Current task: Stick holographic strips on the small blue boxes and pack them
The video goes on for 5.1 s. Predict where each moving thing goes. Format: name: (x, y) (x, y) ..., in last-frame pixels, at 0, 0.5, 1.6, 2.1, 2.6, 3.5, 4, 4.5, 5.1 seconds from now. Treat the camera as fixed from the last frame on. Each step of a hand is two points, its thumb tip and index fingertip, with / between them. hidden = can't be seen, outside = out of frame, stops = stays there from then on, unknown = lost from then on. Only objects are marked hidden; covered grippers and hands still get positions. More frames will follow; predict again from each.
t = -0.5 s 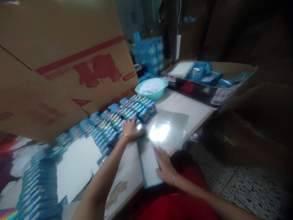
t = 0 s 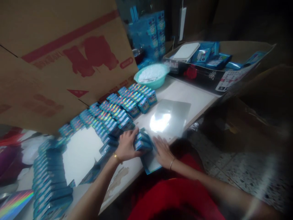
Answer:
blue cardboard display tray: (149, 156) (144, 145) (143, 145) (144, 147) (146, 140) (143, 143) stops
bunch of small blue boxes: (143, 141) (137, 131) stops
bunch of small blue boxes: (125, 122) (123, 118) hidden (147, 153) (149, 150) (146, 151) stops
clear plastic bag: (169, 119) (169, 119) (169, 119) (169, 119) (169, 119) (169, 119) (176, 123) (198, 102) (171, 120)
left hand: (144, 152)/(138, 127) (137, 128)/(128, 111) unknown
right hand: (158, 154)/(153, 137) (157, 149)/(152, 135) (156, 146)/(151, 136) (155, 146)/(150, 137) (157, 146)/(152, 137) (168, 118)/(171, 122) (190, 114)/(191, 116) (243, 89)/(230, 81) (174, 123)/(172, 126)

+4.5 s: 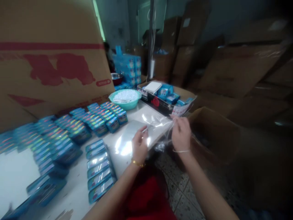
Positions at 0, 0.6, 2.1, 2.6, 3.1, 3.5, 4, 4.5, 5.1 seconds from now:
blue cardboard display tray: (100, 172) (100, 172) (100, 172) (95, 187) (88, 204) outside (85, 213) (94, 190) (75, 200)
bunch of small blue boxes: (97, 155) (97, 155) (97, 155) (97, 164) (98, 174) (98, 185) (101, 180) (102, 166) (81, 172)
bunch of small blue boxes: (101, 181) (101, 181) (101, 181) (94, 199) outside outside outside (89, 207) (74, 218)
clear plastic bag: (157, 127) (138, 142) (135, 139) (132, 142) (130, 148) (129, 146) (130, 144) (126, 142) (116, 142)
left hand: (148, 132)/(151, 135) (137, 152)/(141, 152) (76, 153)/(80, 153) unknown
right hand: (174, 123)/(169, 116) (139, 145)/(138, 148) (126, 146)/(121, 145) (114, 156)/(110, 158) (118, 170)/(114, 164) (121, 167)/(119, 170) (119, 159)/(116, 161) (124, 160)/(116, 157) (119, 150)/(118, 154)

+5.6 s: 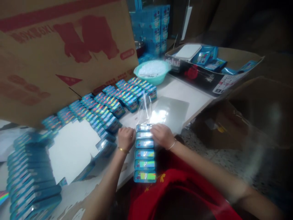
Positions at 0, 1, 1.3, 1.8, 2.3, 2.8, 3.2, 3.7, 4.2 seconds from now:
blue cardboard display tray: (145, 155) (145, 155) (145, 155) (145, 155) (145, 155) (145, 155) (140, 189) (141, 158) (144, 164)
bunch of small blue boxes: (145, 136) (145, 136) (145, 136) (145, 136) (145, 136) (145, 136) (131, 177) (126, 158) (129, 167)
bunch of small blue boxes: (145, 166) (145, 166) (145, 166) (145, 166) (145, 166) (145, 166) (145, 198) (154, 156) (156, 157)
clear plastic bag: (145, 113) (138, 121) (138, 123) (134, 125) (132, 127) (137, 145) (138, 169) (138, 143) (143, 146)
left hand: (134, 130)/(133, 136) (132, 143)/(130, 149) (130, 142)/(129, 148) (129, 146)/(129, 151) (127, 150)/(126, 153) (130, 163)/(130, 169) (141, 205)/(144, 209) (143, 159)/(141, 156) (123, 161)/(122, 163)
right hand: (152, 131)/(152, 134) (153, 139)/(155, 141) (152, 142)/(154, 144) (150, 140)/(152, 142) (150, 141)/(151, 144) (152, 154)/(155, 156) (162, 181)/(170, 183) (166, 136)/(165, 141) (167, 139)/(168, 142)

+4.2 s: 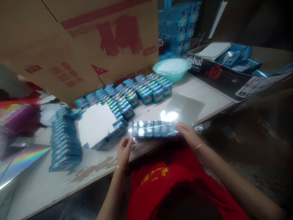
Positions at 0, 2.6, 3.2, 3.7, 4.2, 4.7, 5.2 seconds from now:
blue cardboard display tray: (153, 130) outside outside hidden hidden hidden hidden
bunch of small blue boxes: (142, 129) outside outside hidden hidden hidden hidden
bunch of small blue boxes: (164, 129) outside outside hidden hidden hidden hidden
clear plastic bag: (152, 130) outside outside hidden hidden hidden hidden
white and blue cardboard tray blank: (96, 125) (96, 125) (96, 125) (96, 125) (98, 124) (83, 118) (155, 131)
left hand: (133, 138)/(132, 140) outside outside (117, 182)/(115, 179) (101, 145)/(100, 137) (83, 136)/(84, 136) (161, 155)/(160, 156)
right hand: (176, 126)/(176, 131) outside outside (119, 170)/(125, 171) (158, 144)/(159, 148) (158, 144)/(157, 145) (177, 147)/(168, 141)

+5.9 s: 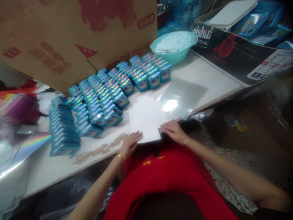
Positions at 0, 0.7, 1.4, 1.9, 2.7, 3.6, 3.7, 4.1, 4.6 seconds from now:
white and blue cardboard tray blank: (146, 119) (145, 119) (143, 113) (142, 112) (141, 111) (149, 113) (152, 113) (146, 120) (141, 120)
left hand: (138, 142)/(143, 138) (144, 133)/(145, 135) (148, 139)/(149, 132) (146, 128)/(145, 124) unknown
right hand: (163, 130)/(160, 130) (159, 130)/(155, 130) (159, 132)/(151, 129) (156, 132)/(148, 128) (150, 130)/(146, 126) (169, 123)/(171, 123) (172, 122)/(175, 123) (164, 113)/(161, 116) (151, 128)/(151, 128)

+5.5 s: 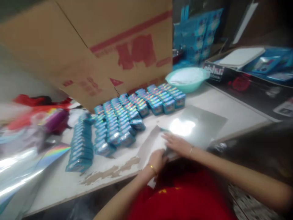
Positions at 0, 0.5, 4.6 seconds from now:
white and blue cardboard tray blank: (153, 150) (159, 147) (144, 147)
left hand: (167, 160)/(165, 157) (157, 171)/(160, 163) unknown
right hand: (169, 147)/(167, 147) (166, 171)/(162, 164) (147, 159)/(147, 158)

